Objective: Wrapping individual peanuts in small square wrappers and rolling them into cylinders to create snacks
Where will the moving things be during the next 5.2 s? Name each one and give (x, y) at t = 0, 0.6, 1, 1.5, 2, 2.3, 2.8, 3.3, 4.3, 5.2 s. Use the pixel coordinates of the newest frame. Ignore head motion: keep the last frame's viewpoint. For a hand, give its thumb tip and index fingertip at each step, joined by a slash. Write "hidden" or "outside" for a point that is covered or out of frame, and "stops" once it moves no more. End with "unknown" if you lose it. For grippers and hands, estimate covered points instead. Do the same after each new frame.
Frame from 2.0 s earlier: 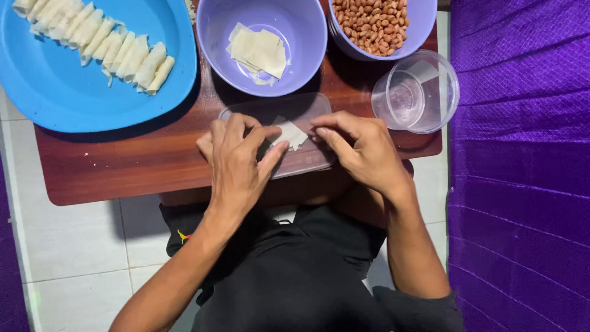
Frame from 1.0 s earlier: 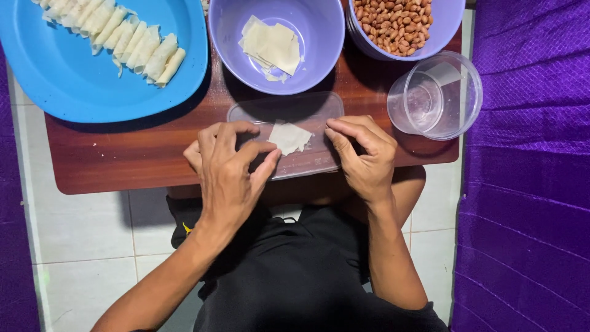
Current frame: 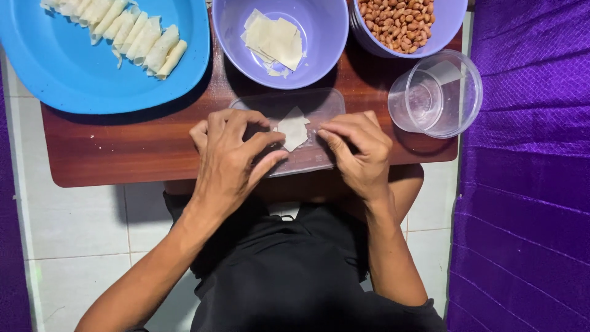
left hand: (285, 152)/(282, 141) (288, 150)/(285, 148) (287, 149)/(284, 145) (290, 145)/(285, 145) (293, 146)/(288, 143) (293, 144)/(289, 143) (288, 149)/(289, 136) (291, 144)/(288, 141) (291, 143)/(290, 133) (288, 136)/(284, 132)
right hand: (322, 129)/(321, 126) (298, 147)/(293, 143) (297, 146)/(293, 141) (302, 147)/(294, 141) (301, 147)/(297, 143) (303, 149)/(300, 146) (297, 146)/(297, 139) (298, 143)/(297, 138) (299, 139)/(301, 136) (297, 133)/(297, 129)

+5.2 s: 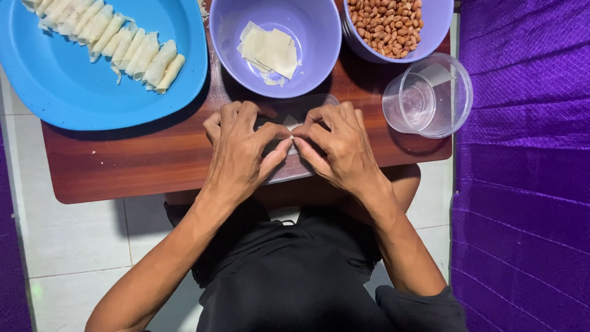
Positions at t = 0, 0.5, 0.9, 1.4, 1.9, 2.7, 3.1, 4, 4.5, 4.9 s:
small pale pastry wrapper: (291, 130) (290, 131) (286, 130) (280, 130) (293, 140) (312, 153) (322, 153) (336, 166) (334, 161) (328, 160)
left hand: (288, 144)/(284, 140) (287, 140)/(283, 136) (284, 137)/(281, 127) (279, 154)/(285, 146) (299, 154)/(310, 151) (320, 161)/(318, 166) (329, 159)/(328, 167) (339, 176)/(340, 182) (340, 170)/(338, 176) (338, 172)/(335, 170)
right hand: (297, 140)/(296, 136) (296, 137)/(295, 132) (292, 136)/(293, 129) (292, 134)/(292, 129) (300, 154)/(302, 143) (427, 97)/(423, 116) (447, 118)/(413, 106) (398, 197)/(362, 160) (370, 173)/(347, 158) (353, 178)/(342, 163)

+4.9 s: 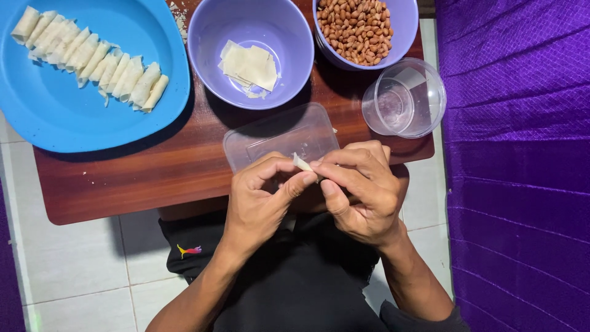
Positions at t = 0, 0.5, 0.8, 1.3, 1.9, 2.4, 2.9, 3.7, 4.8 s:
small pale pastry wrapper: (302, 164) (304, 183) (301, 183) (290, 179) (165, 136) (146, 95) (151, 99) (159, 96) (159, 96)
left hand: (313, 175)/(311, 173) (316, 195)/(300, 181) (315, 197)/(296, 180) (298, 198)/(284, 169) (145, 172)/(133, 158) (136, 111)/(125, 95) (136, 108)/(129, 99) (120, 117)/(105, 108) (253, 158)/(253, 139)
right hand: (325, 180)/(315, 166) (313, 191)/(306, 185) (308, 189)/(302, 187) (295, 183)/(289, 182) (168, 148)/(158, 132) (127, 93)/(156, 90) (119, 85)/(153, 82) (167, 42)/(165, 41) (287, 171)/(286, 169)

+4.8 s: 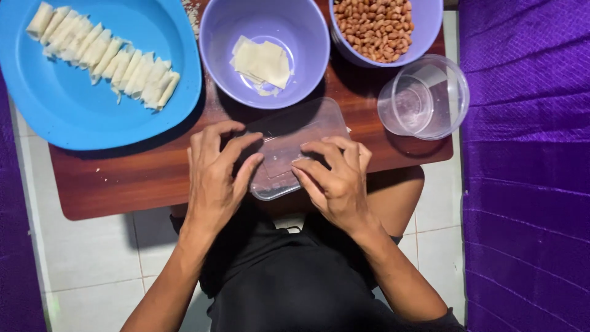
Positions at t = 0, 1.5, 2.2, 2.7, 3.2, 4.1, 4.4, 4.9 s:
small pale pastry wrapper: (264, 61) (274, 74) (298, 155) (288, 150) (290, 147) (286, 153) stops
clear rectangular plastic lid: (295, 149) (282, 151) (292, 154) stops
left hand: (259, 156)/(260, 136) (267, 43)/(264, 64) (290, 157)/(307, 120) (269, 174)/(271, 147) (282, 168)/(283, 156) (282, 171)/(273, 166) (274, 164)/(274, 153) (291, 170)/(275, 165)
right hand: (295, 170)/(293, 167) (307, 129)/(301, 123) (305, 164)/(311, 131) (324, 160)/(311, 144) (309, 154)/(305, 150) (298, 164)/(300, 154) (304, 158)/(301, 146) (302, 159)/(303, 149)

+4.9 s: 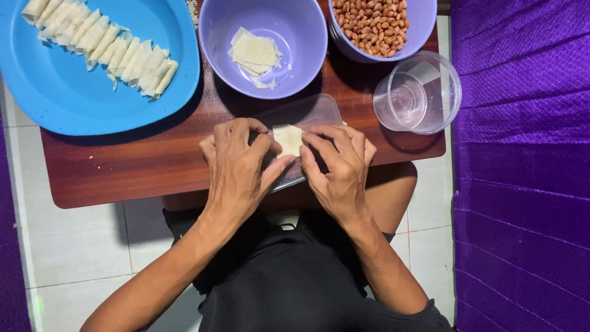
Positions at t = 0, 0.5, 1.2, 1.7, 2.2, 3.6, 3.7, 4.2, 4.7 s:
purple bowl of wrappers: (264, 41) (264, 41) (264, 41) (264, 41) (264, 41) (264, 41) (264, 41) (264, 41) (259, 9)
left hand: (290, 158)/(274, 154) (285, 149)/(284, 141) (288, 155)/(290, 147) (287, 151)/(285, 134) (277, 148)/(271, 130) (296, 175)/(290, 151) (303, 184)/(289, 152) (298, 185)/(286, 154) (296, 185)/(284, 153)
right hand: (302, 147)/(303, 138) (312, 145)/(310, 135) (303, 153)/(303, 142) (303, 156)/(303, 147) (306, 156)/(308, 147) (300, 152)/(296, 148) (304, 150)/(300, 145) (295, 109)/(295, 85) (284, 67)/(286, 44)

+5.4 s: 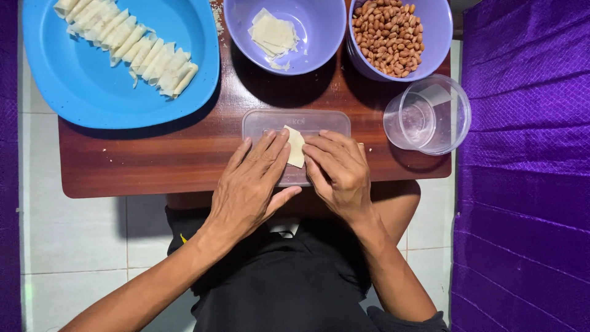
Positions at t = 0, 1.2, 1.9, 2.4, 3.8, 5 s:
left hand: (301, 186)/(290, 148) (364, 42)/(380, 25) (373, 41)/(383, 26) (345, 51)/outside (298, 173)/(301, 154) (297, 168)/(296, 161)
right hand: (305, 155)/(302, 149) (361, 63)/(358, 24) (368, 62)/(366, 25) (414, 26)/(408, 4) (314, 167)/(310, 159) (305, 163)/(303, 162)

